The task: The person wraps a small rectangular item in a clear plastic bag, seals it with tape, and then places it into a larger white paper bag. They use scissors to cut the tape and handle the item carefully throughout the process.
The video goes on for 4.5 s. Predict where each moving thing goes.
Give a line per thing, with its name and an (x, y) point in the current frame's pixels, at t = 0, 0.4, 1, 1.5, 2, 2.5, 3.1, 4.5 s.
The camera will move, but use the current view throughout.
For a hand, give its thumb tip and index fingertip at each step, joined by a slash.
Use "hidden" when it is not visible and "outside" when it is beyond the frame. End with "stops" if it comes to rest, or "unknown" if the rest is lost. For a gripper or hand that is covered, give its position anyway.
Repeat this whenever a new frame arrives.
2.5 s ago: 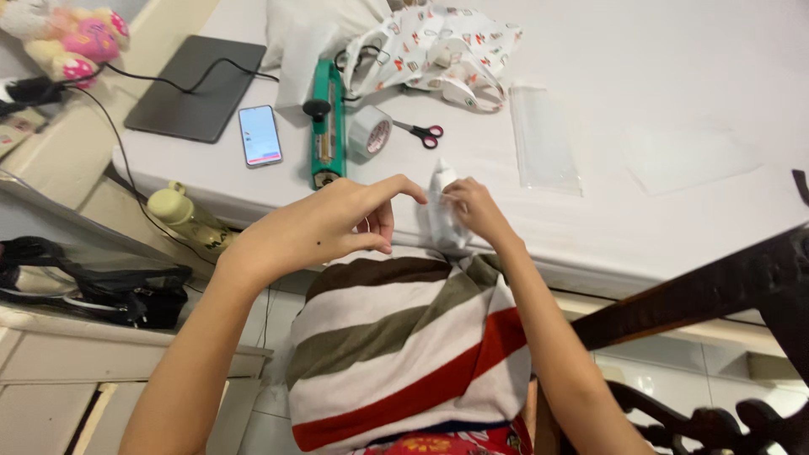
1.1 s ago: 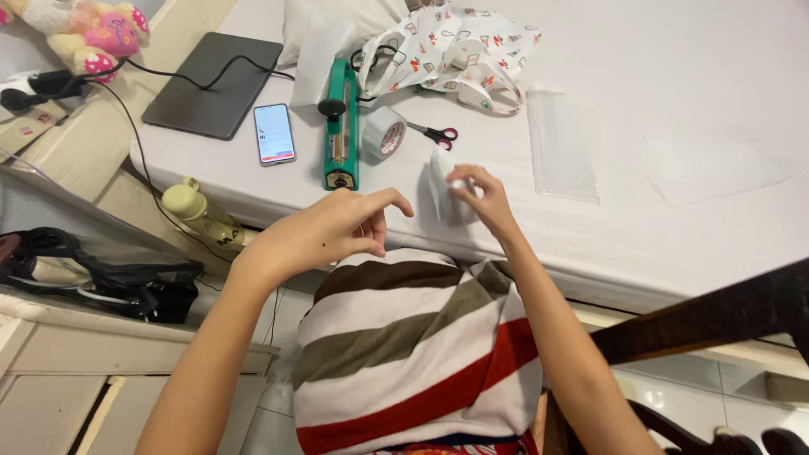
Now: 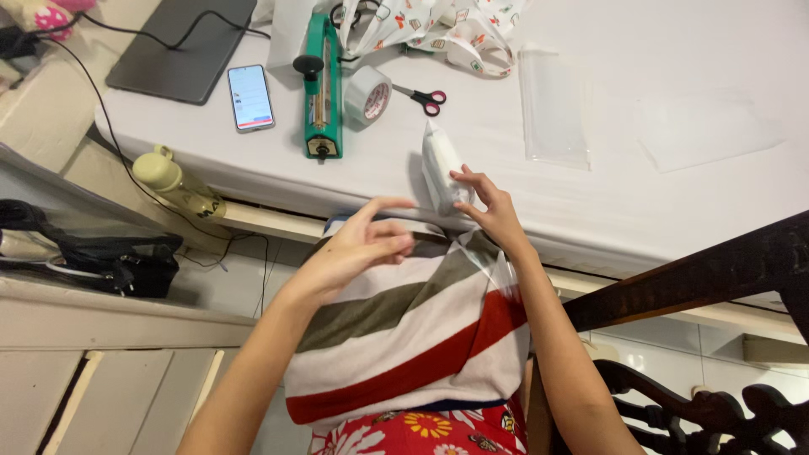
white item wrapped in clear plastic: (444, 169) (445, 167) (442, 163) (445, 146) (441, 137) stops
left hand: (404, 243)/(410, 210) (361, 284)/(332, 250) (423, 221)/(423, 182) (449, 189)/(451, 163) (446, 181)/(448, 162) (442, 178)/(447, 162) (451, 185)/(447, 171) (451, 189)/(449, 173)
right hand: (453, 207)/(454, 180) (456, 205)/(456, 178) (457, 203)/(457, 173) (471, 163)/(459, 149) (456, 182)/(462, 185) (460, 180)/(460, 186) (468, 183)/(470, 170) (457, 186)/(455, 160)

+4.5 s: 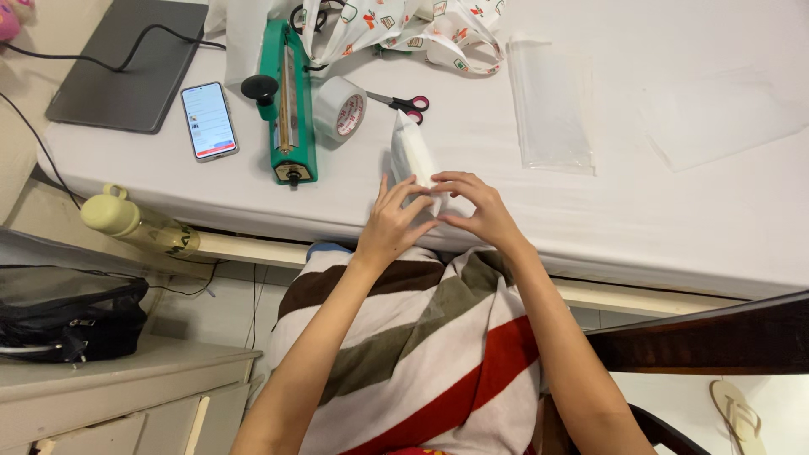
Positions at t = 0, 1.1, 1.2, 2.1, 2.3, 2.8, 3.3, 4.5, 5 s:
white item wrapped in clear plastic: (413, 162) (398, 143) (396, 139) (400, 159) (406, 166) stops
strip of clear tape: hidden hidden hidden hidden hidden hidden hidden (447, 254) (424, 235)
left hand: (432, 221)/(429, 203) (373, 114)/(368, 113) (371, 109)/(366, 107) (409, 206)/(408, 199) (414, 219)/(414, 206) (418, 219)/(413, 204) (417, 210)/(415, 204) (422, 207)/(416, 201) (426, 204)/(420, 199)
right hand: (439, 218)/(434, 190) (430, 182)/(432, 139) (427, 181)/(430, 140) (422, 208)/(418, 198) (426, 215)/(422, 203) (425, 213)/(427, 206) (452, 250)/(473, 257) (441, 250)/(456, 236) (430, 235)/(437, 221)

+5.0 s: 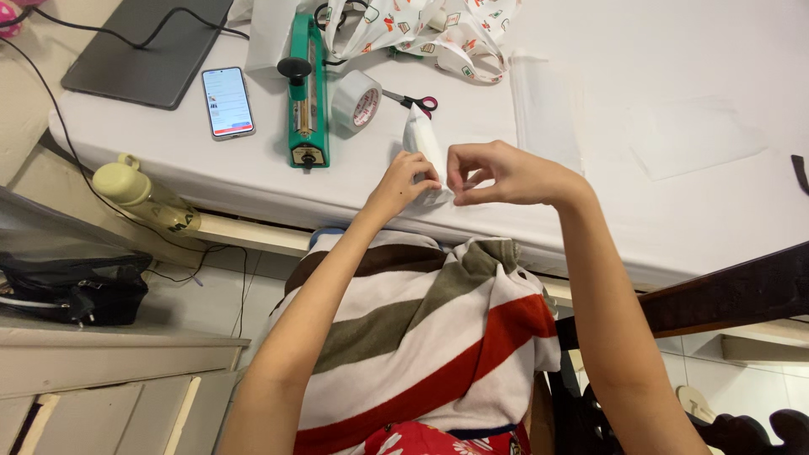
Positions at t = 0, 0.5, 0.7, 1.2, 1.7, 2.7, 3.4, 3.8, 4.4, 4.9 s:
strip of clear tape: (449, 202) (439, 191) (440, 185) (443, 185) (441, 185) (432, 178) stops
left hand: (439, 187)/(434, 183) (435, 189)/(434, 183) (434, 189)/(433, 183) (438, 191)/(434, 185) (439, 192)/(429, 186) (441, 194)/(435, 184) (441, 198)/(442, 177) (439, 197)/(443, 175) (429, 188)/(438, 187) (444, 214)/(437, 170)
right hand: (455, 202)/(462, 189) (444, 187)/(450, 168) (444, 175)/(450, 158) (447, 176)/(454, 162) (440, 174)/(446, 161) (427, 169)/(437, 156) (428, 170)/(437, 154) (425, 166)/(438, 151) (433, 165)/(438, 149) (439, 170)/(445, 153)

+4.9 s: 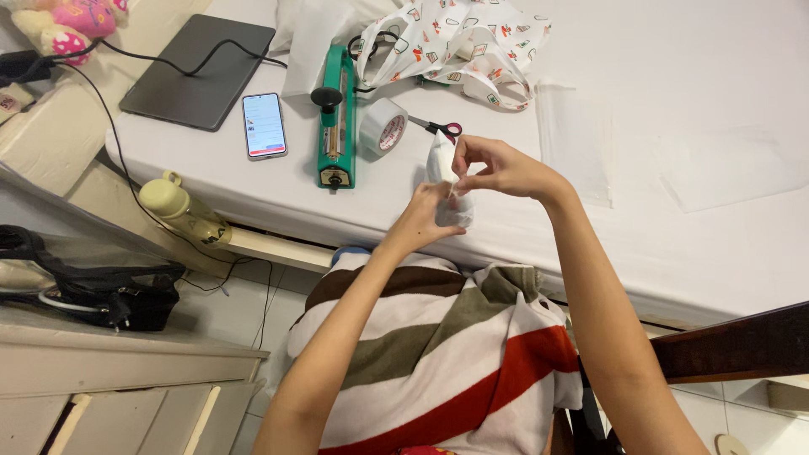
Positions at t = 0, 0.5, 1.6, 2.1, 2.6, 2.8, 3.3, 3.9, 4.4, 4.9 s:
strip of clear tape: (454, 198) (457, 206) (464, 204) (463, 203) (465, 199) (468, 191) (473, 178) (470, 168) (463, 159) (457, 159)
left hand: (462, 232)/(456, 190) (467, 222)/(460, 198) (459, 223)/(460, 195) (466, 220)/(457, 190) (470, 219)/(459, 204) (469, 217)/(456, 208) (471, 217)/(460, 200) (465, 205)/(462, 200) (467, 205)/(465, 180) (450, 160)/(431, 131)
right hand: (458, 189)/(464, 173) (463, 193)/(472, 183) (466, 193)/(474, 181) (464, 194)/(472, 181) (468, 187)/(478, 175) (469, 180)/(479, 170) (475, 157)/(489, 149) (473, 141)/(486, 137) (466, 131)/(477, 126) (464, 131)/(473, 126)

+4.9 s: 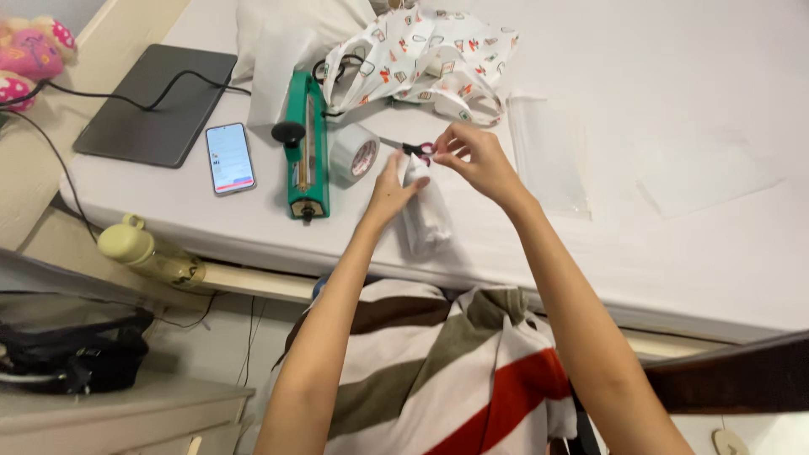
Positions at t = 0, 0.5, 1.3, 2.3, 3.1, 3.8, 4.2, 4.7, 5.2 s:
white item wrapped in clear plastic: (426, 209) (427, 209) (429, 213) (430, 213) (431, 216) (431, 218) (432, 219) (435, 222) (438, 224)
strip of clear tape: (430, 187) (428, 187) (430, 197) (430, 198) (432, 201) (432, 203) (432, 203) (437, 209) (439, 212)
left hand: (427, 180)/(405, 152) (425, 174)/(421, 168) (418, 183)/(420, 177) (416, 185)/(421, 176) (420, 179)/(420, 181) (423, 177)/(419, 181) (425, 182)/(418, 186) (428, 184)/(403, 181) (424, 177)/(401, 174)
right hand: (435, 158)/(444, 152) (425, 158)/(433, 156) (423, 167)/(428, 164) (422, 170)/(430, 167) (423, 172)/(429, 170) (423, 175)/(428, 172) (424, 175)/(429, 173) (430, 182)/(432, 173) (433, 180)/(437, 168)

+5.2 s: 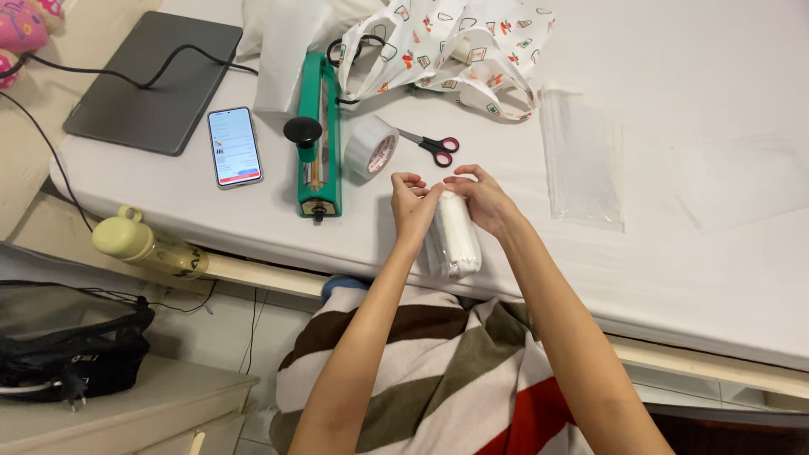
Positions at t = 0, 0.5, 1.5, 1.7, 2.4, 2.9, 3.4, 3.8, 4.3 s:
left hand: (443, 184)/(416, 178) (436, 186)/(424, 174) (439, 188)/(419, 177) (441, 186)/(423, 175) (449, 193)/(447, 186) (447, 197)/(448, 192) (456, 206)/(448, 186) (454, 199)/(452, 185) (460, 252)/(456, 190)
right hand: (450, 186)/(455, 172) (445, 179)/(450, 161) (451, 188)/(470, 143) (449, 188)/(459, 150) (438, 260)/(448, 207) (470, 268)/(459, 251) (466, 260)/(463, 252) (469, 249)/(458, 239) (449, 262)/(471, 223)

